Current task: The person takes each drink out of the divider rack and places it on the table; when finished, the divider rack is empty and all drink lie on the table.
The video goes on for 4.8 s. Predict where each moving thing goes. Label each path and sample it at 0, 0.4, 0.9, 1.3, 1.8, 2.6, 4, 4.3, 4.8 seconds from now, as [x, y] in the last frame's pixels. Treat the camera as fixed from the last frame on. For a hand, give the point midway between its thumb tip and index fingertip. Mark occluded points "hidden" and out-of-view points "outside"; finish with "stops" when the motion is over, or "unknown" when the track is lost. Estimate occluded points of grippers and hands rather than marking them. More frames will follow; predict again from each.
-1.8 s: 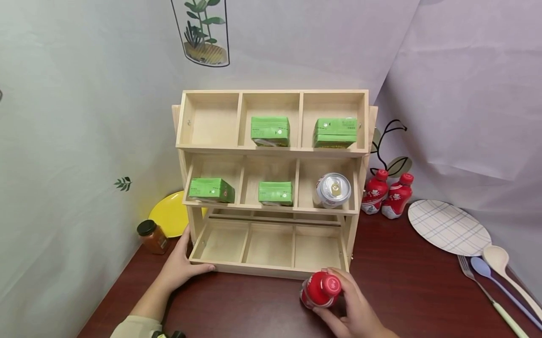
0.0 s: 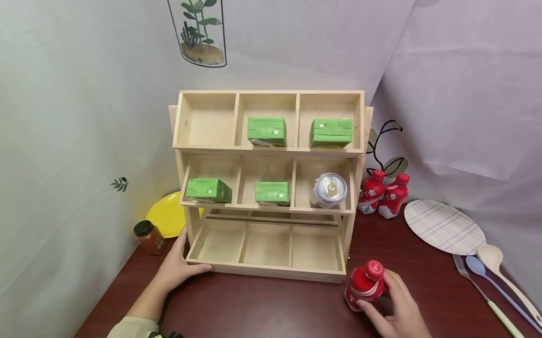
red drink bottle: [364, 284] [370, 274] [379, 254] [375, 246] [372, 237] [364, 226] [369, 208] [371, 206] [370, 201]
right hand: [363, 290] [367, 280] [378, 263] [376, 255] [375, 245] [374, 234] [378, 215] [379, 211] [378, 208]

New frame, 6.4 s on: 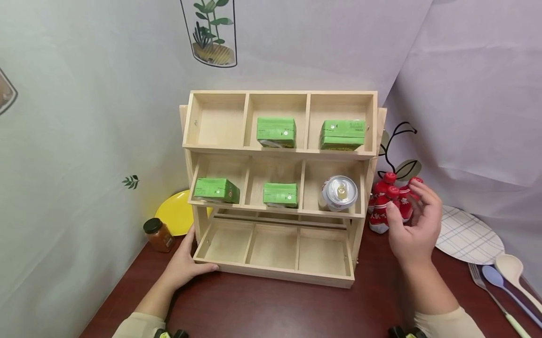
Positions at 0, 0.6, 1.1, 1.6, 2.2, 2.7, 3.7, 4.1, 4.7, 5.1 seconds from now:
white Coca-Cola can: [338, 193] [338, 193] [342, 197] [347, 200] [359, 200] [372, 197] [391, 198] [407, 192] [424, 188] [424, 187]
right hand: [403, 195] [347, 197] [343, 199] [351, 205] [364, 201] [379, 199] [412, 201] [428, 196] [446, 192] [440, 190]

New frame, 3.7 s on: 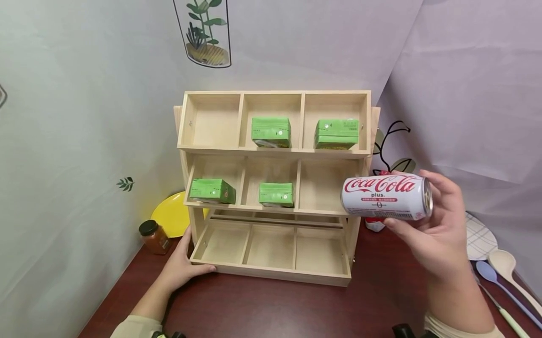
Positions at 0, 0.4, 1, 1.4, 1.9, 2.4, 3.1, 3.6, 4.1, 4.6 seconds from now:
white Coca-Cola can: [386, 196] [402, 190] [420, 185] [419, 185] [424, 191] [419, 201] [409, 214] stops
right hand: [406, 199] [422, 194] [439, 189] [433, 187] [432, 187] [425, 195] [413, 207] [409, 210] [410, 207] [416, 205]

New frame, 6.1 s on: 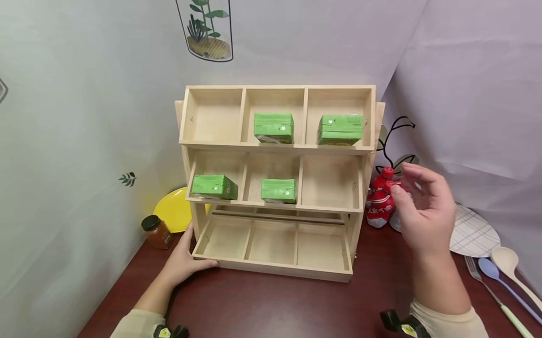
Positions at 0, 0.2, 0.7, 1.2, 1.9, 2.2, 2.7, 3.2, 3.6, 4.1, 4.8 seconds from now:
green drink carton: [278, 191] [278, 191] [278, 191] [278, 191] [280, 190] [281, 191] [285, 195] [298, 197] [309, 200] [325, 212] [385, 212]
right hand: [401, 180] [379, 183] [343, 180] [297, 189] [287, 190] [286, 195] [292, 199] [312, 199] [326, 200] [344, 211] [409, 213]

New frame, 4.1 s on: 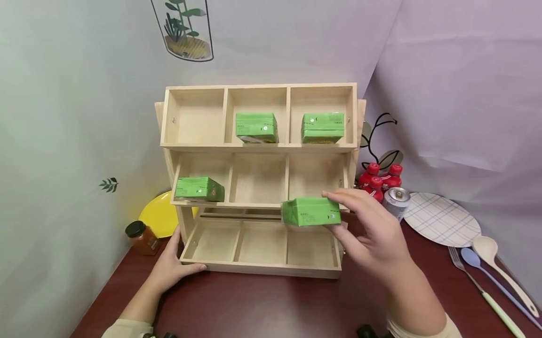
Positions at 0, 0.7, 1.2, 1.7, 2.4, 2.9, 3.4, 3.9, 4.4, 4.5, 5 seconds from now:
green drink carton: [311, 211] [372, 206] [382, 204] [386, 200] [378, 220] [374, 225] stops
right hand: [326, 211] [390, 210] [400, 208] [403, 204] [383, 215] [379, 218] [384, 218] stops

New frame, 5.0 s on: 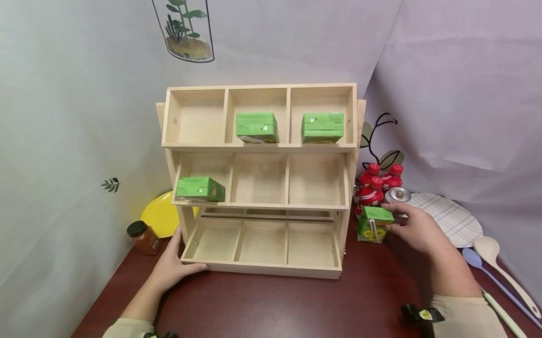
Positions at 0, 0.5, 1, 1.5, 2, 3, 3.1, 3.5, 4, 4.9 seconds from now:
right hand: [384, 219] [385, 211] [383, 196] [342, 218] [309, 216] [263, 216] [256, 216] [241, 204] [208, 191] [200, 192]

